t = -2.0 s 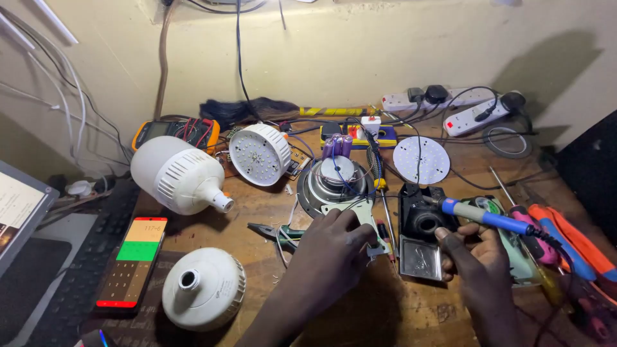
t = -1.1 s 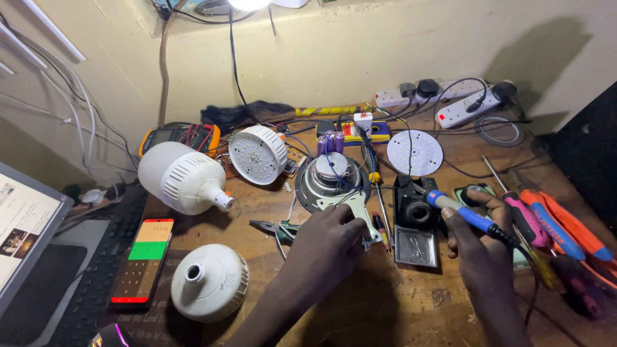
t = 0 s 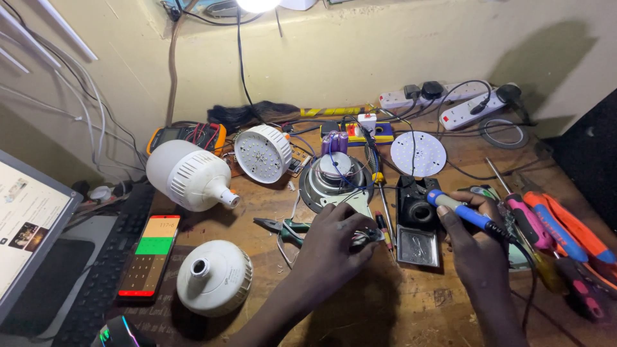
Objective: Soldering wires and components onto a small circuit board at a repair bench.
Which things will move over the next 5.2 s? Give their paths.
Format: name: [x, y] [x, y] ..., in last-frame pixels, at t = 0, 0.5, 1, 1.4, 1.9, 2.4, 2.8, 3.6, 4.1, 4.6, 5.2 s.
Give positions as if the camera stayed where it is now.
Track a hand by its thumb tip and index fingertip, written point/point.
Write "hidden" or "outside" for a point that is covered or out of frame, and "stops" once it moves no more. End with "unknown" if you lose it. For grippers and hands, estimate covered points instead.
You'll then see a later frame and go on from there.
thin bent solder wire: hidden hidden [376, 316] [376, 316] [376, 316] [376, 316] [376, 316] [376, 316] [384, 282] [390, 251] [369, 234]
left hand: [374, 247]/[374, 230] [364, 255]/[370, 224] [364, 241]/[365, 234] [364, 241]/[373, 236] [369, 246]/[365, 232] [367, 238]/[363, 233] [363, 237]/[359, 236] [360, 246]/[357, 237] [377, 313]/[381, 303] [380, 249]/[395, 243] [366, 212]/[361, 213]
right hand: [442, 209]/[451, 198] [440, 210]/[450, 198] [429, 215]/[430, 228] [394, 236]/[394, 231] [379, 238]/[372, 229] [377, 241]/[372, 231] [375, 243]/[370, 231] [393, 237]/[391, 229] [435, 222]/[451, 220] [402, 258]/[396, 254] [415, 220]/[420, 228]

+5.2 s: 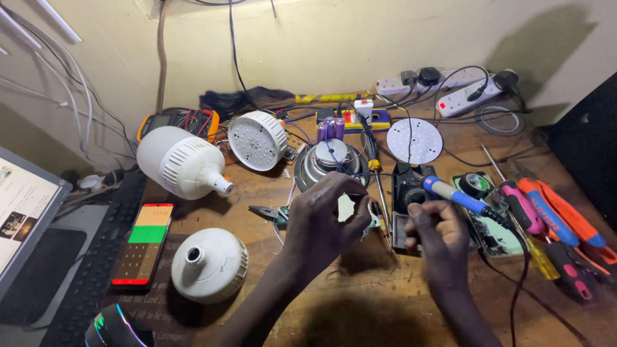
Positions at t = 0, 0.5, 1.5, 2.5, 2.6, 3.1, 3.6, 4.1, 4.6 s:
blue and grey soldering iron: [452, 195] [468, 196] [468, 246] [465, 256] [463, 255] [461, 254] [461, 254] [461, 254] [503, 233]
thin bent solder wire: [368, 221] [351, 208] [357, 215] [358, 217] [358, 217] [359, 217] [359, 218] [353, 218] [347, 218]
left hand: [365, 199]/[361, 199] [362, 211]/[351, 208] [357, 210]/[352, 210] [357, 211]/[354, 210] [357, 209]/[356, 210] [359, 211]/[355, 210] [357, 209]/[355, 209] [358, 220]/[358, 207] [345, 210]/[341, 214]
right hand: [414, 208]/[419, 216] [468, 192]/[466, 185] [474, 238]/[483, 240] [467, 263]/[478, 250] [462, 272]/[476, 251] [460, 256]/[471, 250] [462, 259]/[474, 251] [464, 260]/[474, 250] [514, 235]/[515, 232]

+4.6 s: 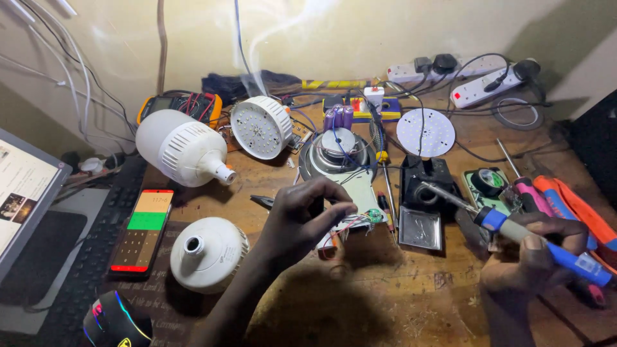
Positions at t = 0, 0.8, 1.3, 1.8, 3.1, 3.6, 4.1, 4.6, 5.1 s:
blue and grey soldering iron: [521, 234] [493, 202] [465, 185] [472, 189] [446, 228] [425, 240] stops
green-handled needle-nose pliers: [266, 202] [266, 202] [266, 202] [266, 202] [266, 202] [266, 202] [256, 177] [247, 156] [280, 134]
thin bent solder wire: [353, 214] [331, 327] stops
short white wire: [281, 224] [281, 224] [278, 233] [274, 222] [328, 185] [285, 163] [281, 158] [276, 153] [270, 147]
left hand: [351, 206]/[347, 210] [358, 218]/[360, 214] [267, 224]/[267, 220] [265, 207]/[257, 208] [328, 193]/[326, 173] [284, 167]/[282, 164] [248, 160]/[244, 156] [207, 157]/[205, 156] [271, 149]/[272, 149]
right hand: [533, 237]/[533, 233] [498, 213]/[505, 191] [465, 200]/[476, 172] [472, 201]/[481, 177] [427, 229]/[447, 222] [318, 259]/[314, 252] [262, 207]/[271, 193] [256, 137]/[262, 135] [303, 109]/[287, 101]

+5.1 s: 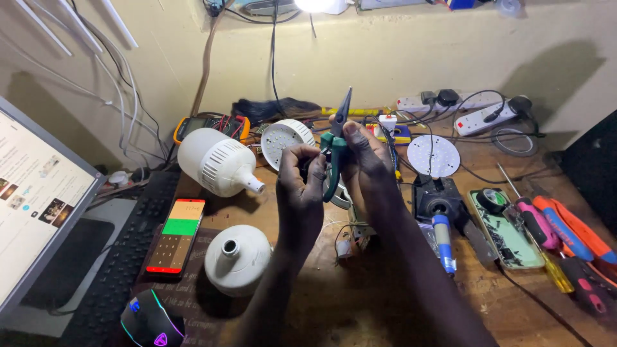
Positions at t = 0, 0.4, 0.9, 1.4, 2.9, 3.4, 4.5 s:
green-handled needle-nose pliers: [336, 143] [352, 140] [368, 162] [368, 171] [403, 133] [380, 152] [382, 151]
short white wire: [323, 154] [333, 156] [346, 158] hidden [359, 143] [354, 138] [347, 140]
left hand: [320, 156]/[320, 157] [325, 152]/[324, 152] [333, 145]/[332, 146] [366, 149]/[366, 150] [383, 148]/[377, 144] [370, 133]/[365, 136] [368, 139]/[364, 142]
right hand: [348, 126]/[332, 120] [352, 141]/[340, 131] [354, 172]/[344, 170] [372, 186]/[351, 171] [380, 140]/[378, 144] [354, 171]/[363, 181] [363, 160]/[367, 189]

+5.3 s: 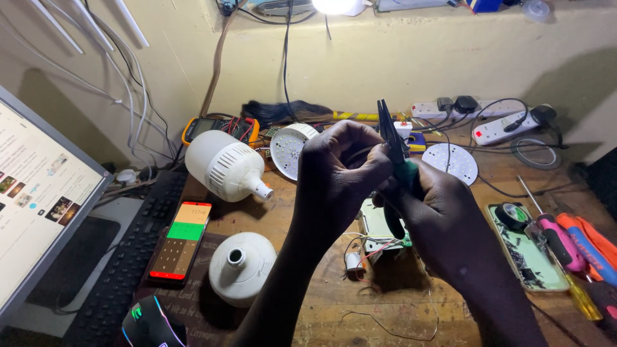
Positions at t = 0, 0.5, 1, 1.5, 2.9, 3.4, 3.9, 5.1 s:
green-handled needle-nose pliers: [400, 164] [400, 165] [398, 167] [409, 166] [407, 170] [400, 169] [357, 185] [306, 209]
short white wire: [364, 153] [364, 153] [384, 151] [392, 154] hidden hidden [363, 143] hidden
left hand: [387, 149]/[382, 153] [387, 153]/[383, 155] [382, 158]/[383, 155] [394, 156]/[390, 156] [396, 161]/[387, 164] [386, 162]/[379, 163] [363, 147]/[357, 147] [367, 188]/[363, 189]
right hand: [377, 177]/[387, 201] [381, 181]/[388, 196] [370, 184]/[375, 178] [388, 183]/[384, 196] [384, 189]/[403, 189] [382, 191]/[386, 183] [357, 201]/[349, 179] [408, 289]/[397, 277]

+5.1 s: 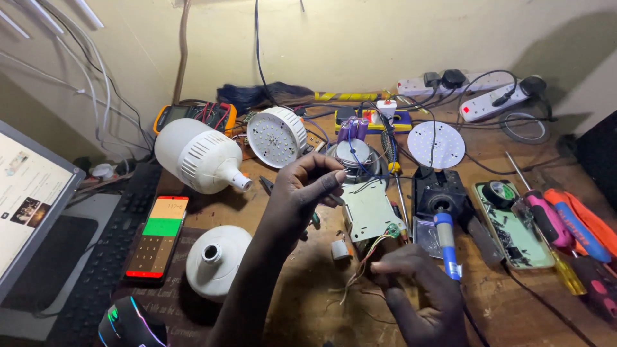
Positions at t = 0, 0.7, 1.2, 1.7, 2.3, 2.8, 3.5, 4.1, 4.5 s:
small green circuit board with wires: [392, 230] [395, 236] [397, 207] [391, 224] [391, 227] [393, 227] [391, 231] [398, 227] [399, 227]
short white wire: hidden [360, 203] [375, 222] [375, 214] [364, 219] [368, 219] [375, 218] [378, 218] hidden
left hand: [343, 176]/[339, 177] [363, 206]/[359, 211] [369, 222]/[370, 222] [367, 212]/[364, 212] [352, 221]/[349, 219] [372, 200]/[371, 199] [386, 219]/[390, 214] [391, 222]/[391, 220] [388, 212]/[388, 212]
right hand: [386, 283]/[375, 271] [400, 242]/[393, 229] [403, 208]/[397, 190] [396, 217]/[388, 210] [401, 221]/[392, 214] [401, 221]/[391, 217] [401, 228]/[392, 221] [407, 226]/[398, 216] [484, 241]/[453, 224]

